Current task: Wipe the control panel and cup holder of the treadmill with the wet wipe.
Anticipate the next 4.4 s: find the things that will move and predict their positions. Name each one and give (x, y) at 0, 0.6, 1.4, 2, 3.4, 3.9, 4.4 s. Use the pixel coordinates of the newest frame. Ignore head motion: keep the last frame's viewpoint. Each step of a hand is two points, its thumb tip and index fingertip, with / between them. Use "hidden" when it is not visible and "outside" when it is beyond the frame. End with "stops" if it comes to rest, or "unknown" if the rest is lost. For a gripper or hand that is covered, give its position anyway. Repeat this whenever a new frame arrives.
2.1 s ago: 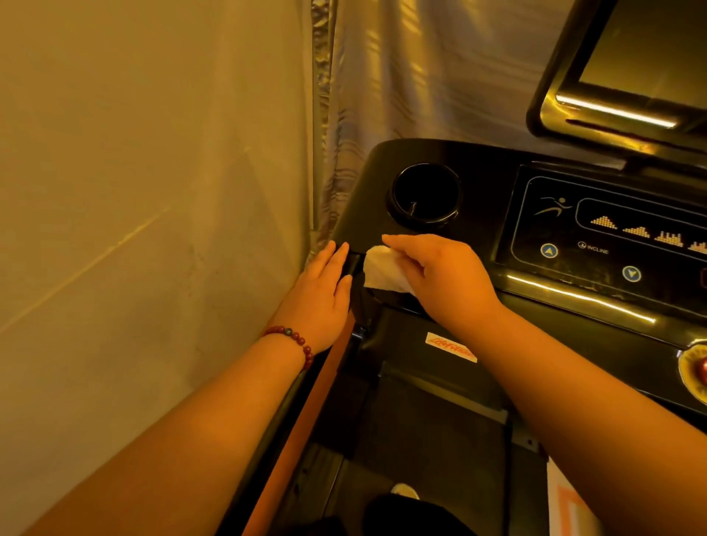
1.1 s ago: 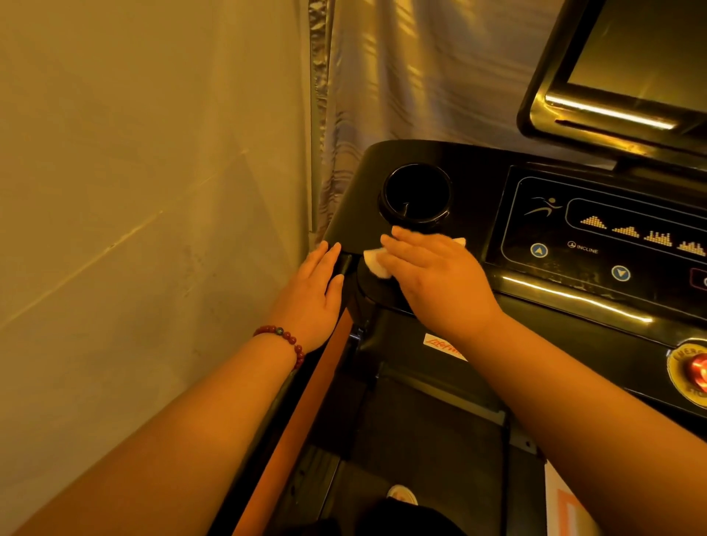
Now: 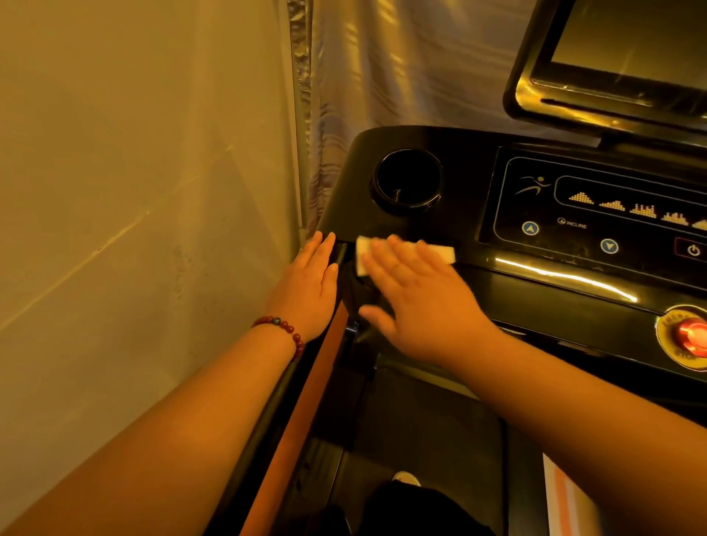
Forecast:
white wet wipe: (400, 255) (416, 240) (382, 236) (338, 211) (342, 175) (360, 147) (377, 135)
left hand: (334, 261)/(331, 229) (331, 260)/(330, 229) (328, 260)/(320, 228) (323, 257)/(313, 233) (347, 209)/(328, 192) (348, 211)/(327, 191) (366, 211)/(347, 182)
right hand: (357, 301)/(361, 240) (370, 282)/(376, 224) (344, 277)/(347, 219) (318, 249)/(317, 200) (343, 184)/(332, 180) (355, 168)/(347, 151) (364, 150)/(367, 133)

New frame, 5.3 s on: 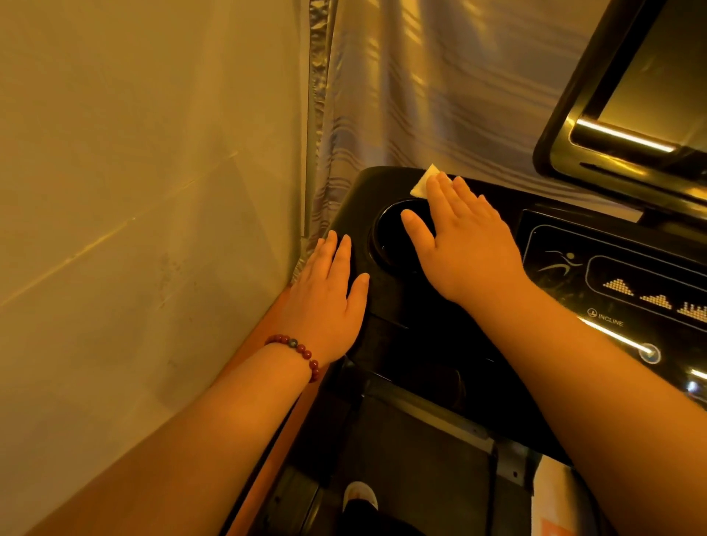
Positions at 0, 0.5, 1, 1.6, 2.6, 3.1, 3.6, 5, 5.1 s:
white wet wipe: (437, 188) (464, 196) (468, 207) (436, 207) (393, 215) (407, 250) (418, 259) (400, 281) (405, 281)
left hand: (361, 270)/(344, 231) (362, 272)/(345, 231) (362, 271)/(345, 231) (363, 271)/(346, 231) (361, 269)/(346, 230) (357, 270)/(346, 230) (356, 272)/(345, 232) (388, 249)/(392, 242) (396, 264)/(402, 246)
right hand: (408, 213)/(435, 172) (426, 225)/(460, 185) (466, 235)/(460, 196) (448, 216)/(435, 188) (392, 229)/(366, 191) (425, 320)/(392, 262) (411, 301)/(394, 262) (410, 244)/(408, 245) (432, 237)/(423, 244)

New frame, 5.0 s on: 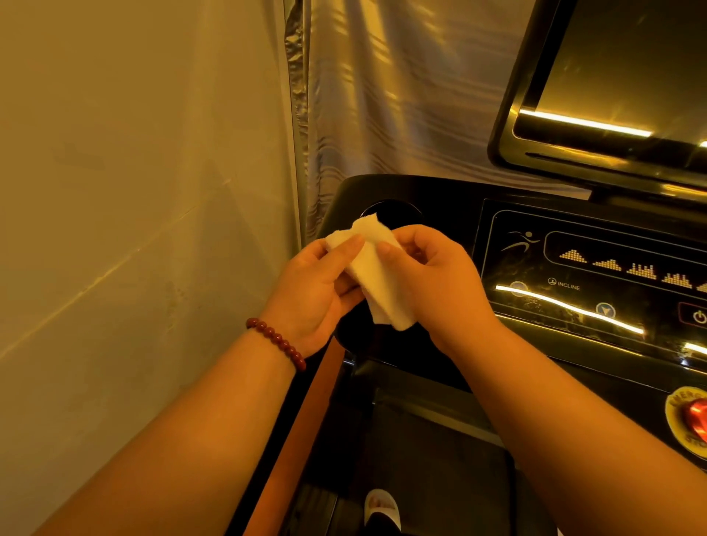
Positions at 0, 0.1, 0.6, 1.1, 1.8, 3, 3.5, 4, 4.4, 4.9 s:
white wet wipe: (376, 269) (379, 267) (379, 263) (391, 277) (423, 223) (356, 216) (367, 251) (401, 277) (416, 280) (403, 310)
left hand: (361, 242)/(367, 236) (369, 253)/(375, 239) (351, 240)/(353, 237) (372, 251)/(356, 225) (350, 261)/(339, 228) (334, 261)/(326, 232) (336, 279)/(323, 244) (342, 296)/(324, 256) (348, 319)/(335, 269) (348, 320)/(334, 272)
right hand: (380, 235)/(378, 236) (398, 227)/(391, 234) (406, 239)/(417, 200) (413, 262)/(418, 216) (385, 241)/(410, 196) (351, 227)/(342, 193) (363, 267)/(360, 221) (391, 307)/(393, 254) (398, 316)/(409, 270) (391, 349)/(390, 301)

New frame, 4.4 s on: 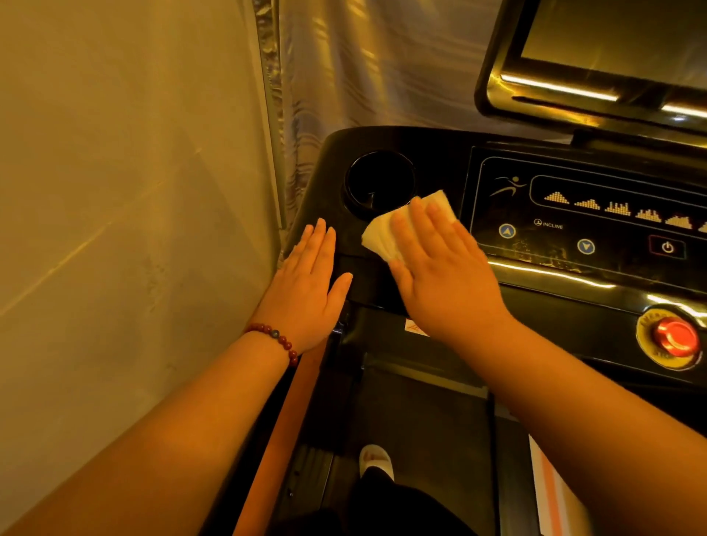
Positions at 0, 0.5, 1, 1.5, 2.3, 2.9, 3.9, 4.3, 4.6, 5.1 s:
white wet wipe: (410, 227) (399, 256) (447, 249) (427, 264) (433, 221) (440, 181) (432, 152) (443, 145) (452, 153) (472, 155)
left hand: (344, 269)/(328, 222) (344, 271)/(327, 225) (347, 275)/(332, 228) (350, 276)/(336, 228) (392, 216)/(381, 163) (389, 171)/(376, 130) (394, 171)/(383, 145) (395, 174)/(383, 144) (400, 174)/(383, 144) (414, 201)/(397, 154)
right hand: (394, 261)/(402, 218) (390, 292)/(385, 250) (430, 274)/(430, 222) (409, 298)/(410, 251) (425, 246)/(427, 190) (426, 205)/(427, 155) (425, 182)/(415, 132) (436, 174)/(430, 124) (448, 183)/(438, 132) (458, 194)/(460, 137)

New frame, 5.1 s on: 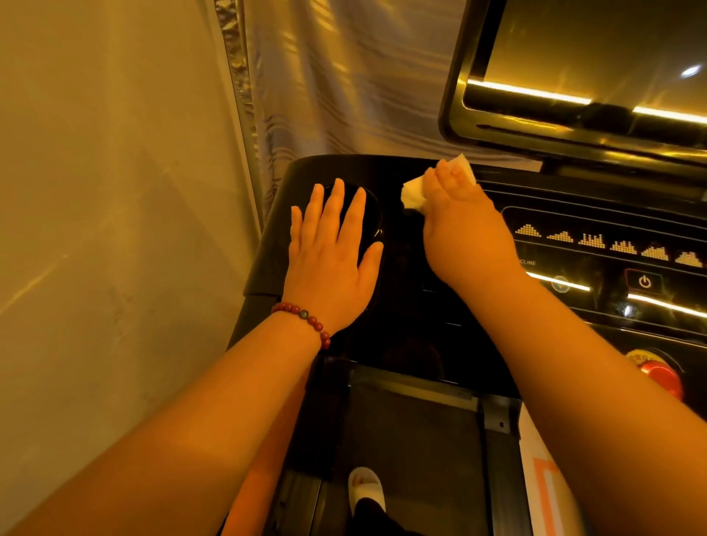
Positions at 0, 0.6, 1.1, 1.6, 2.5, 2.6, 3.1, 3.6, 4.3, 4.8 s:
white wet wipe: (439, 186) (439, 205) (432, 234) (444, 238) (432, 284) (440, 288) (479, 300) (456, 330) (498, 345) (559, 326)
left hand: (376, 241)/(357, 189) (381, 261)/(371, 213) (378, 264)/(370, 215) (384, 270)/(372, 218) (382, 298)/(382, 245) (381, 298)/(382, 245) (383, 305)/(381, 252) (400, 316)/(377, 261) (441, 304)/(428, 252) (443, 307)/(427, 253)
right hand: (426, 227)/(426, 166) (432, 245)/(426, 185) (421, 265)/(419, 210) (434, 267)/(433, 208) (416, 318)/(418, 264) (423, 316)/(426, 263) (452, 325)/(472, 270) (434, 361)/(443, 304) (480, 378)/(477, 319) (530, 352)/(546, 290)

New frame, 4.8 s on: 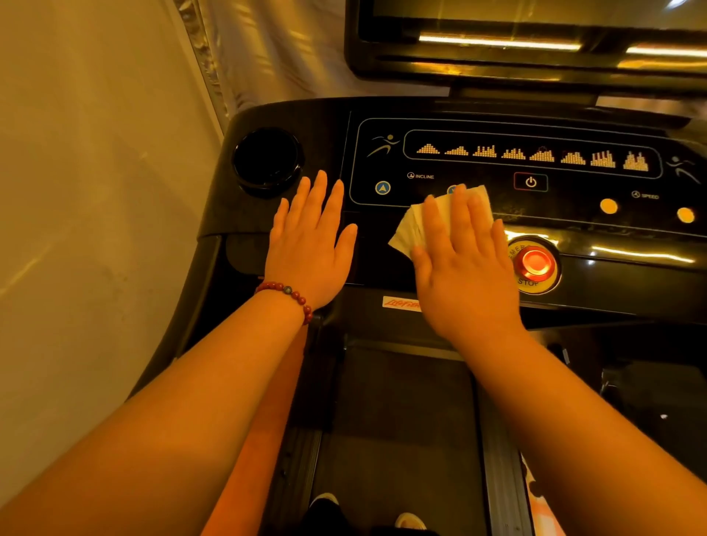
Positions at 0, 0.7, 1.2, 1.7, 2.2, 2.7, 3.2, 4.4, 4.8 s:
white wet wipe: (443, 223) (447, 229) (455, 215) (439, 201) (429, 184) (424, 176) (418, 153) (404, 119) (403, 120)
left hand: (349, 222)/(334, 177) (372, 213)/(359, 168) (372, 213)/(359, 172) (366, 194)/(356, 154) (364, 197)/(353, 160) (359, 172)/(344, 129) (356, 167)/(344, 132) (364, 138)/(354, 106) (351, 136)/(353, 106)
right hand: (418, 248)/(433, 196) (421, 250)/(440, 196) (421, 236)/(451, 183) (406, 223)/(430, 166) (400, 205)/(418, 151) (393, 196)/(417, 144) (392, 174)/(407, 124) (387, 140)/(377, 95) (387, 142)/(370, 102)

